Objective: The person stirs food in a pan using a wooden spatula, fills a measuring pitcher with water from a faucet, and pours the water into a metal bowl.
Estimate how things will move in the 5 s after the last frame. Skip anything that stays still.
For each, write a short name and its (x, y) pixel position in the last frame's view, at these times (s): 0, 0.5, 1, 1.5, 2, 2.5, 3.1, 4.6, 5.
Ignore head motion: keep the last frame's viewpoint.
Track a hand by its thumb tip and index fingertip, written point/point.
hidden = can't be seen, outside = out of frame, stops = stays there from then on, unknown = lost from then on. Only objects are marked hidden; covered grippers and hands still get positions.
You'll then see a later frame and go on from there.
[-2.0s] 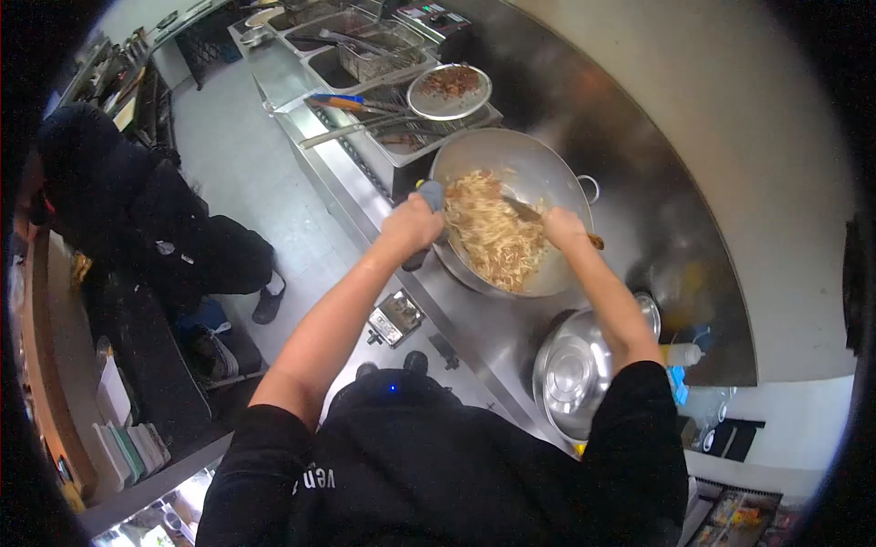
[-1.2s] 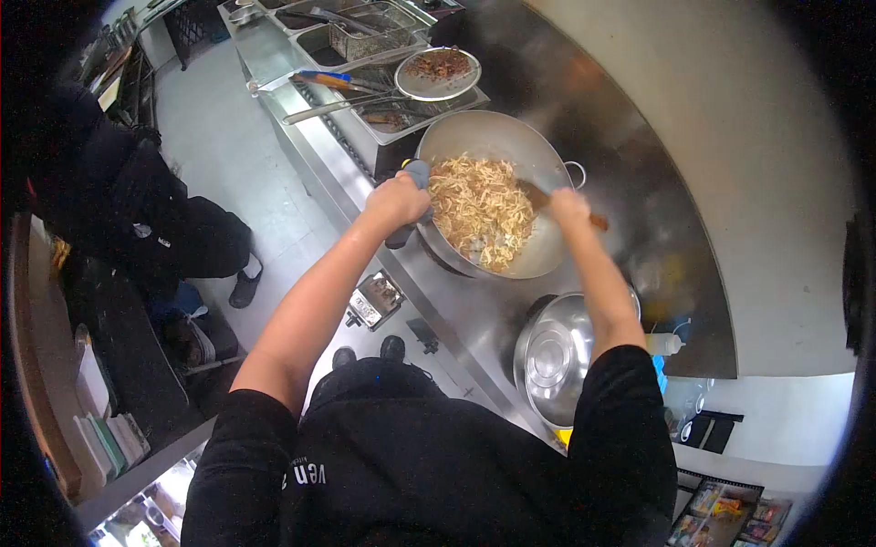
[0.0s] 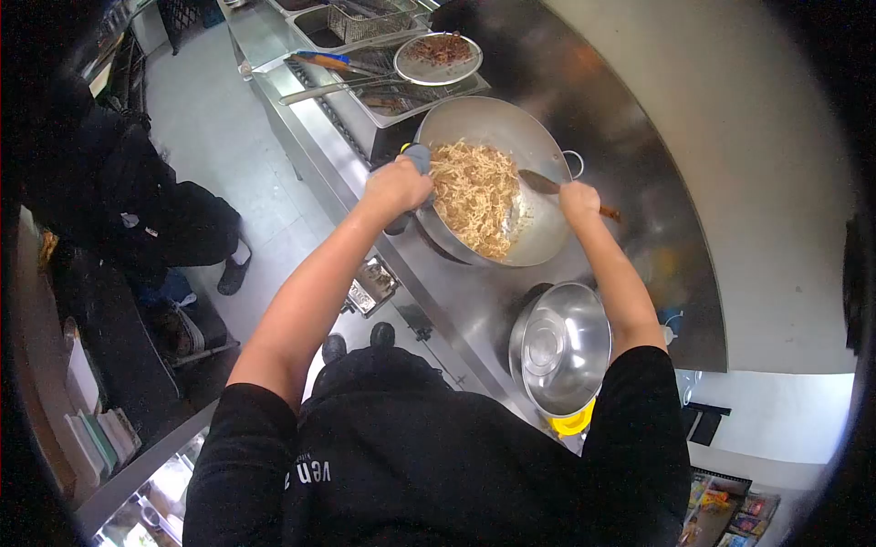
wooden spatula: (564, 193) (553, 234) (503, 181) (515, 203) (540, 200) (542, 184) (520, 217) (529, 261) (510, 264)
gray cloth with yellow trim: (415, 164) (414, 164) (413, 166) (412, 165) (414, 164) (414, 163) (414, 164) (452, 305) (452, 305)
left hand: (420, 179)/(398, 170) (424, 177)/(399, 169) (424, 176)/(399, 170) (424, 178)/(400, 170) (423, 175)/(402, 166) (423, 180)/(402, 173) (421, 177)/(400, 169) (328, 297)/(328, 302) (347, 299)/(354, 306)
right hand: (567, 196)/(568, 197) (560, 224)/(560, 224) (493, 179)/(493, 176) (521, 209)/(522, 210) (544, 200)/(547, 200) (549, 183)/(553, 188) (520, 217)/(515, 216) (531, 283)/(523, 286) (510, 278)/(507, 280)

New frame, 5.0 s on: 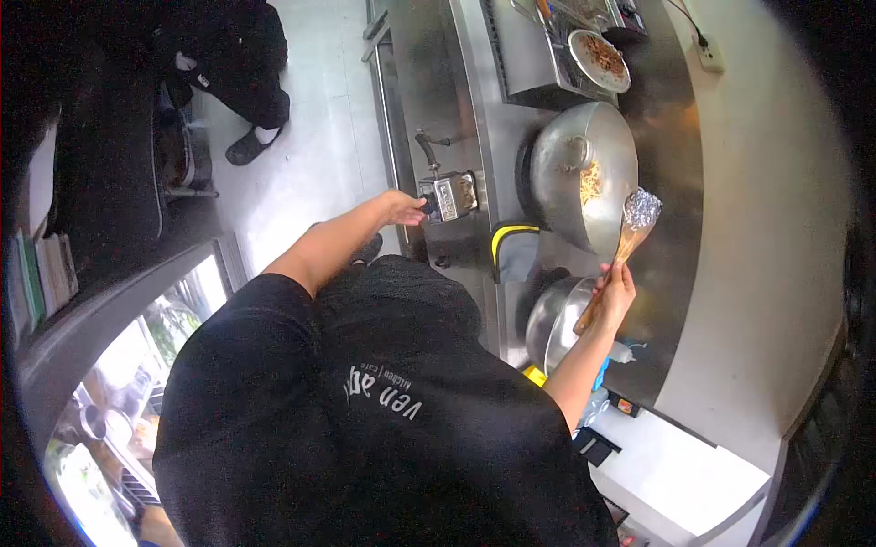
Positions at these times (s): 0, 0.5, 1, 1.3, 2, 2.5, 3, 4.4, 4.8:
wooden spatula: (623, 252) (618, 239) (607, 237) (601, 243) (594, 253) (601, 273) (636, 234) (665, 226) (650, 234)
left hand: (427, 200)/(423, 208) (426, 213)/(417, 199) (421, 211)/(416, 195) (417, 208)/(417, 196) (424, 211)/(419, 198) (425, 210)/(423, 197) (429, 212)/(423, 199) stops
right hand: (620, 261)/(611, 260) (616, 248)/(611, 246) (606, 243)/(601, 241) (600, 247)/(594, 245) (587, 256)/(589, 244) (595, 277)/(595, 264) (633, 252)/(633, 245) (657, 236)/(652, 231) (636, 247)/(641, 235)

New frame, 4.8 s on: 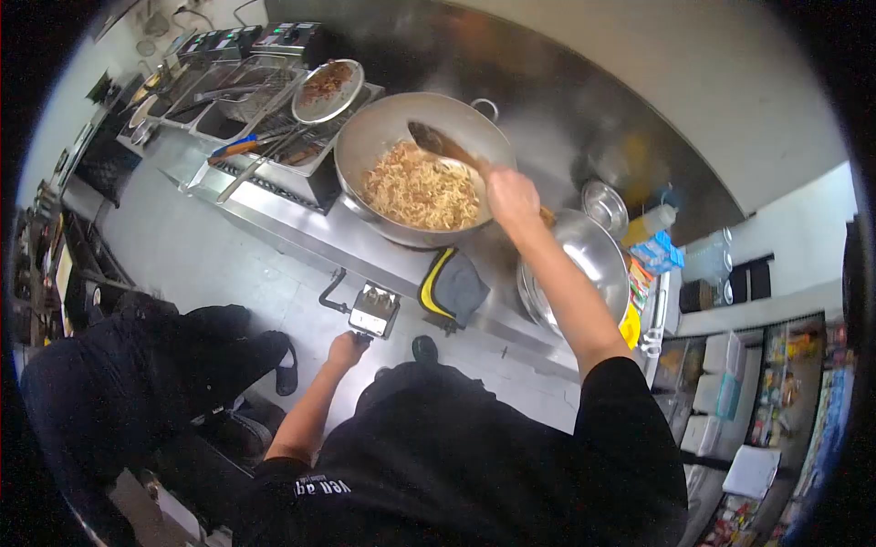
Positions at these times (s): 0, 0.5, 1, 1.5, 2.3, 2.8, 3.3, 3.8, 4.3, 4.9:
wooden spatula: (474, 163) (549, 200) (618, 231) (616, 250) stops
gray cloth with yellow trim: (453, 286) (453, 286) (463, 282) (475, 291) stops
large steel mixing bowl: (575, 273) (575, 273) (575, 273) (569, 279) (432, 216) (243, 437) outside outside outside outside
left hand: (368, 345)/(356, 344) (367, 344)/(356, 341) (480, 309)/(475, 288) (535, 287)/(522, 286) (309, 347)/(274, 286) (303, 505)/(262, 519) outside outside outside outside
right hand: (490, 182)/(483, 165) (567, 227)/(564, 218) (625, 235)/(625, 236) (640, 276)/(636, 288) (578, 250)/(571, 228) (249, 333)/(238, 305) outside outside outside outside

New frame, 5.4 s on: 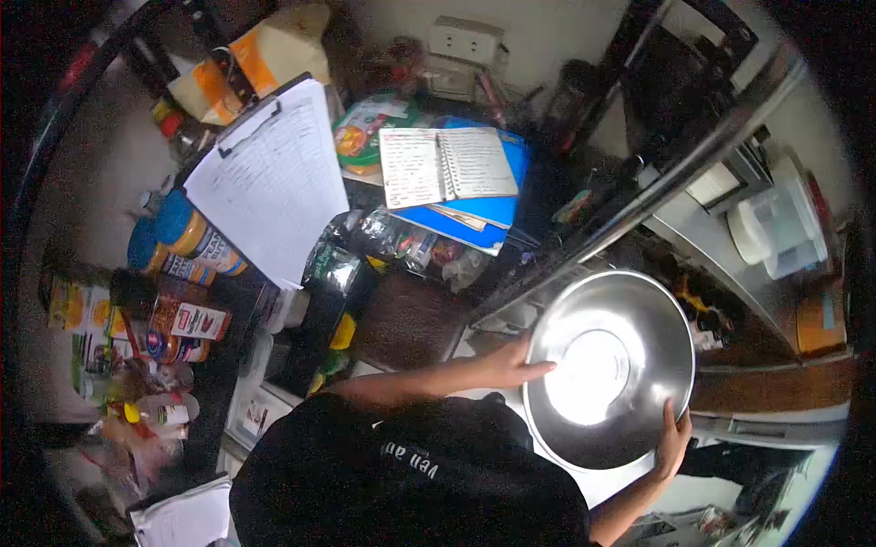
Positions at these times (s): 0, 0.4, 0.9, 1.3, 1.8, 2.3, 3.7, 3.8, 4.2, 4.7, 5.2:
large steel mixing bowl: (608, 369) (627, 405) (650, 532) outside (722, 511) (741, 514) (782, 492) (783, 484) (782, 465) (783, 485) (787, 472)
left hand: (555, 365)/(558, 346) (560, 383)/(550, 368) (628, 499)/(637, 485) (659, 528)/(663, 519) (722, 493)/(724, 491) (746, 495)/(747, 494) (776, 490)/(775, 489) (778, 483)/(777, 480) (778, 465)/(778, 460) (785, 478)/(784, 475) (789, 467)/(789, 463)
right hand: (672, 402)/(675, 398) (674, 450)/(668, 453) outside outside (674, 543)/(672, 543) (688, 542)/(685, 542) (749, 533)/(747, 532) (752, 530)/(749, 529) (766, 509)/(763, 509) (775, 498)/(772, 499) (782, 494)/(781, 494)

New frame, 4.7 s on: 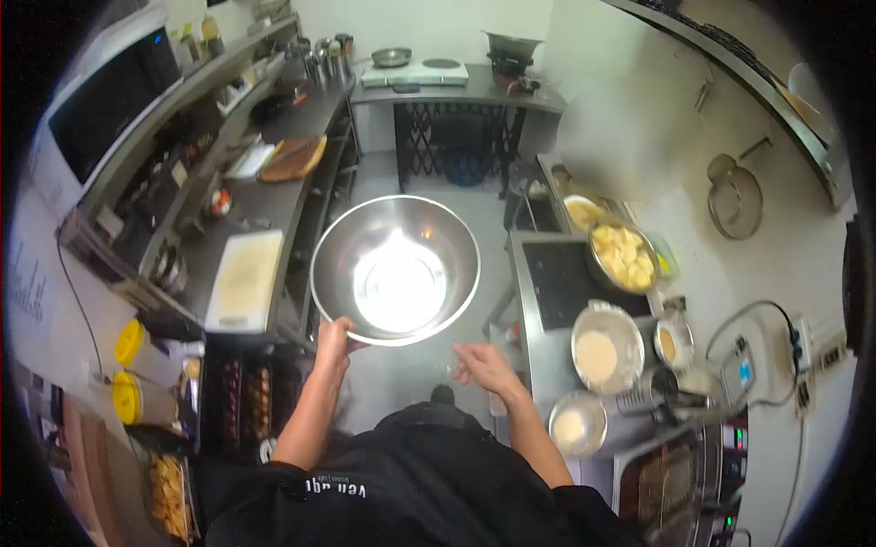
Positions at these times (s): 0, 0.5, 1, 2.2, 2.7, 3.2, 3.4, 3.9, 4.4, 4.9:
large steel mixing bowl: (396, 269) (394, 118) (466, 72) (493, 65) (526, 97) (530, 112) (537, 126) (543, 184) (543, 146) (502, 149)
clear measuring pitcher: hidden (542, 73) (542, 73) (562, 69) (524, 108) (474, 198) (462, 213) (467, 224) (471, 227) (422, 181)
left hand: (353, 318)/(351, 304) (353, 189)/(344, 184) (443, 93)/(440, 95) (455, 74)/(455, 74) (508, 96)/(520, 104) (525, 192)/(544, 205) (537, 208)/(552, 218) (568, 240)/(572, 248) (563, 229)/(574, 235) (534, 216)/(545, 228)
right hand: (457, 352)/(458, 367) (455, 158)/(454, 166) (509, 109)/(506, 115) (583, 84)/(575, 87) (529, 132)/(513, 133) (429, 217)/(423, 212) (413, 230)/(409, 224) (419, 242)/(421, 238) (420, 244)/(420, 241) (367, 189)/(372, 184)

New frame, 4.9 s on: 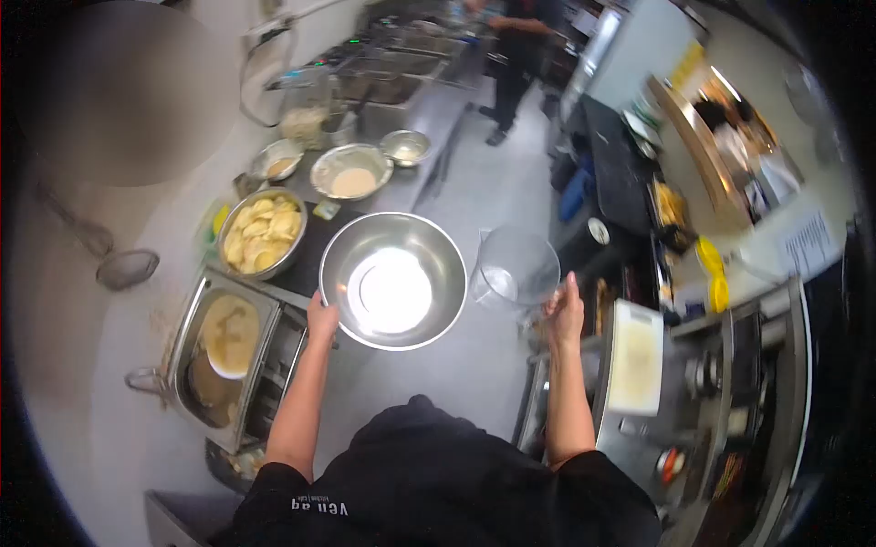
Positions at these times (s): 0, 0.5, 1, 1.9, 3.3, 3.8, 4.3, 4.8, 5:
large steel mixing bowl: (393, 280) (620, 527) (685, 445) (464, 535) hidden hidden hidden hidden hidden
clear measuring pitcher: (516, 269) (600, 490) (670, 486) (163, 462) (145, 421) (154, 431) (158, 446) (154, 449) (160, 455)
curved metal faucet: (136, 376) (136, 376) (136, 376) (136, 376) (136, 376) (123, 398) (124, 406) stops
left hand: (334, 304)/(330, 287) (504, 395)/(514, 378) (618, 386)/(615, 370) (176, 404)/(166, 397) (174, 399)/(166, 382) (131, 389)/(139, 381) (133, 404)/(142, 398) (139, 412)/(147, 405) (145, 420)/(142, 413)
right hand: (572, 275)/(563, 302) (633, 487)/(619, 505) (685, 509)/(674, 514) (241, 386)/(251, 399) (170, 348)/(179, 365) (172, 358)/(178, 372) (175, 383)/(180, 390) (170, 389)/(184, 395) (172, 390)/(186, 397)

